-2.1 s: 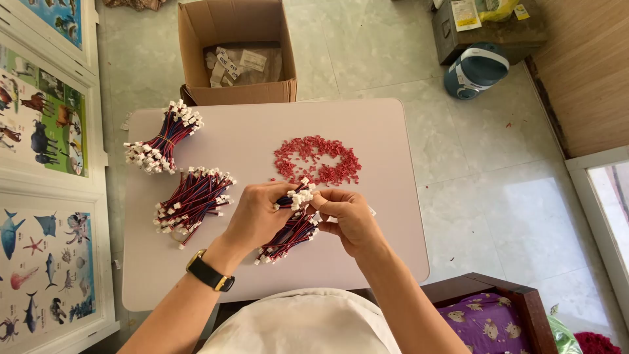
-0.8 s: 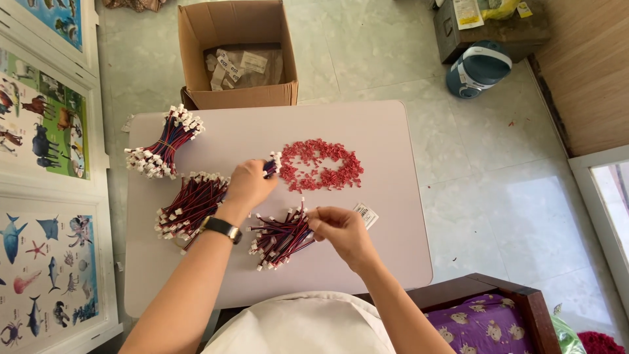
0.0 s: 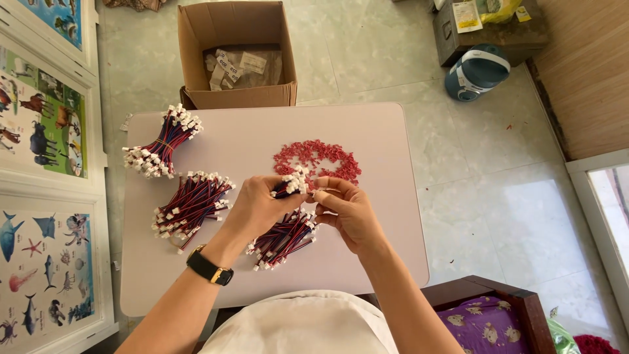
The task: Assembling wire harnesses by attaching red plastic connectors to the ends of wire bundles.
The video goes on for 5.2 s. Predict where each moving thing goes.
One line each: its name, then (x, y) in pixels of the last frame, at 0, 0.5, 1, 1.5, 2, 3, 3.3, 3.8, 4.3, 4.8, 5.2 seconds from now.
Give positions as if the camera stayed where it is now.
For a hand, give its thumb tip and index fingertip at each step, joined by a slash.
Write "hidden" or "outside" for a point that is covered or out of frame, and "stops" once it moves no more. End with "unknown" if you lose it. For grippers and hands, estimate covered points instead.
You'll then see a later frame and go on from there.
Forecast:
thick bunch of red and blue wires with white plugs: (287, 187) (292, 194) (286, 189) (261, 174) (263, 173) (240, 166) (259, 151) (285, 179) (282, 188) (284, 200) (285, 191)
left hand: (306, 195)/(293, 208) (313, 201)/(297, 210) (308, 205)/(295, 197) (269, 185)/(261, 186) (271, 186)/(264, 188) (246, 177)/(240, 180) (262, 162)/(258, 158) (299, 191)/(297, 195) (297, 197)/(291, 200) (301, 212)/(294, 209) (307, 211)/(296, 204)
right hand: (316, 193)/(315, 184) (313, 195)/(308, 200) (305, 204)/(303, 206) (320, 250)/(316, 243) (300, 207)/(297, 209) (298, 208)/(295, 209) (297, 207)/(294, 210) (301, 193)/(299, 197) (309, 199)/(302, 195) (303, 204)/(300, 208) (303, 208)/(299, 207)

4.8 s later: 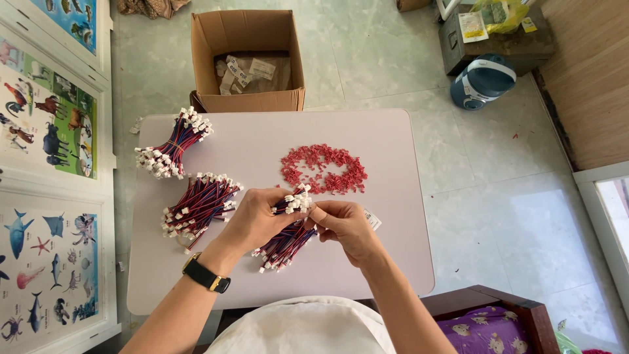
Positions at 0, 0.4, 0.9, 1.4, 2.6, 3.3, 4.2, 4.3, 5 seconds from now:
thick bunch of red and blue wires with white plugs: (290, 204) (291, 195) (254, 172) (274, 174) (284, 182) (294, 190) (291, 188) (282, 182) (288, 187)
single red and blue wire with white plugs: hidden hidden (319, 227) (319, 221) (301, 199) (310, 205) (322, 249) (308, 241) (303, 218)
left hand: (307, 215)/(299, 213) (312, 214)/(302, 208) (266, 183)/(263, 190) (275, 184)/(267, 184) (307, 184)/(289, 204) (313, 196)/(299, 206) (284, 199)/(282, 193) (286, 194)/(280, 195) (286, 199)/(284, 189)
right hand: (308, 207)/(305, 212) (308, 211)/(304, 210) (328, 227)/(327, 224) (329, 221)/(325, 216) (317, 194)/(312, 190) (317, 197)/(319, 192) (326, 205)/(322, 214) (326, 206)/(323, 211) (317, 208)/(316, 210)

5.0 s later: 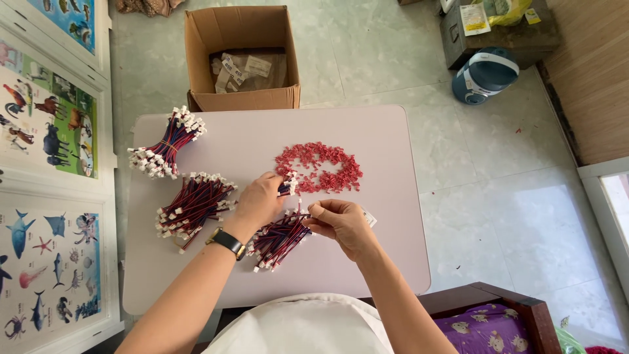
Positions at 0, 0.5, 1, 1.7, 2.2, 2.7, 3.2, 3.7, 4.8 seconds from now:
thick bunch of red and blue wires with white plugs: (285, 186) (284, 188) (280, 202) (274, 205) (277, 196) (260, 171) (280, 171) (267, 174) (278, 188)
left hand: (283, 198)/(281, 188) (298, 196)/(292, 207) (302, 211)/(292, 211) (304, 216)/(280, 221) (303, 218)/(290, 217) (268, 182)/(262, 183) (277, 183)/(272, 179) (295, 186)/(274, 197) (289, 197)/(286, 199)
right hand: (313, 207)/(312, 209) (304, 203)/(303, 204) (308, 204)/(306, 195) (311, 201)/(307, 211) (296, 205)/(296, 212) (313, 230)/(314, 223) (314, 221)/(317, 208) (302, 195)/(302, 195) (302, 194)/(300, 199)

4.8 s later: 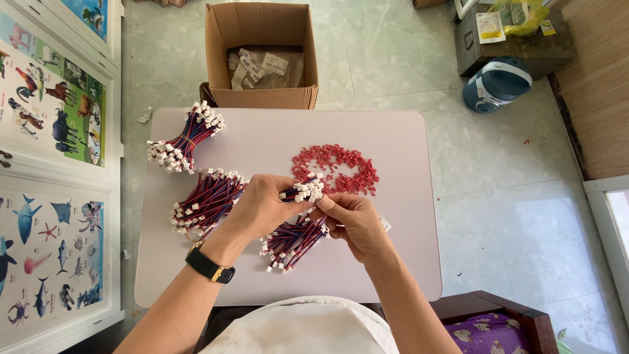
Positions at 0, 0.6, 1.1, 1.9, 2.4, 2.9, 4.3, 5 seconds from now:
thick bunch of red and blue wires with white plugs: (300, 192) (300, 192) (296, 184) (228, 199) (218, 189) hidden hidden hidden
small bunch of red and blue wires with white plugs: hidden hidden hidden hidden hidden hidden (350, 236) (340, 217)
left hand: (311, 202)/(307, 203) (309, 202)/(304, 205) (317, 206)/(310, 201) (252, 210)/(237, 211) (247, 195)/(209, 160) (257, 205)/(233, 156) (306, 205)/(303, 208) (343, 213)/(344, 211)
right hand: (322, 199)/(319, 203) (325, 194)/(320, 198) (319, 196)/(314, 202) (334, 204)/(328, 187) (313, 210)/(316, 209) (326, 236)/(326, 239) (350, 225)/(347, 224) (347, 212)/(342, 211)

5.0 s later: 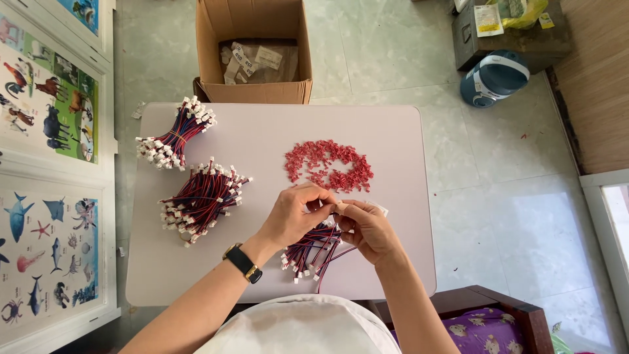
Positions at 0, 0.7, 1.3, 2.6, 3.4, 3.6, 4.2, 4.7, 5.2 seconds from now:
small bunch of red and blue wires with white plugs: (332, 211) (330, 221) (322, 220) (291, 195) (289, 192) (299, 199) (299, 206) (294, 208) (291, 189)
left hand: (335, 207)/(336, 206) (331, 219)/(335, 215) (323, 214)/(329, 210) (294, 203)/(289, 200) (293, 196)/(289, 192) (305, 203)/(308, 208) (312, 209)/(318, 204) (304, 212)/(315, 209) (304, 206)/(313, 201)
right hand: (339, 207)/(334, 206) (340, 216)/(335, 217) (335, 211)/(330, 213) (322, 239)/(322, 235) (324, 237)/(326, 237) (316, 214)/(312, 212) (321, 206)/(315, 208) (321, 207)/(316, 209) (316, 199)/(315, 202)

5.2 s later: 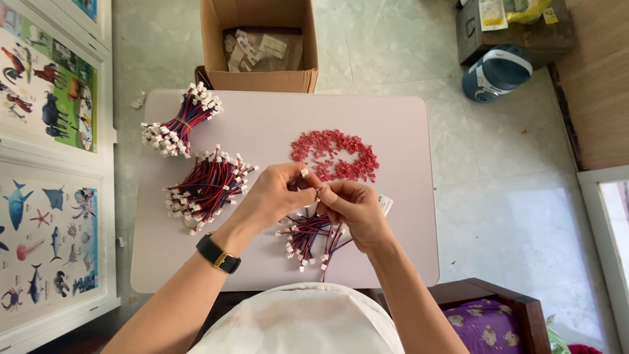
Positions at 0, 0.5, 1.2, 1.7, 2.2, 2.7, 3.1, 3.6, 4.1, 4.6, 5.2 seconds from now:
small bunch of red and blue wires with white plugs: (299, 179) (291, 186) (296, 177) (310, 193) (293, 176) (306, 193) (307, 191) (310, 191) (315, 184) (305, 180) (323, 195)
left hand: (312, 197)/(321, 192) (293, 189)/(296, 187) (306, 192)/(306, 188) (320, 199)/(323, 197) (310, 185)/(317, 186) (313, 200)/(322, 191) (316, 196)/(321, 191) (320, 190)/(326, 194) (328, 189)/(331, 192) (309, 186)/(310, 192) (314, 203)/(317, 196)
right hand: (323, 190)/(321, 193) (334, 204)/(338, 200) (336, 196)/(337, 192) (328, 193)/(336, 178) (324, 196)/(323, 189) (323, 191)/(328, 180) (327, 188)/(322, 192) (332, 186)/(326, 187) (341, 183)/(335, 184) (341, 202)/(343, 200) (344, 226)/(343, 224)

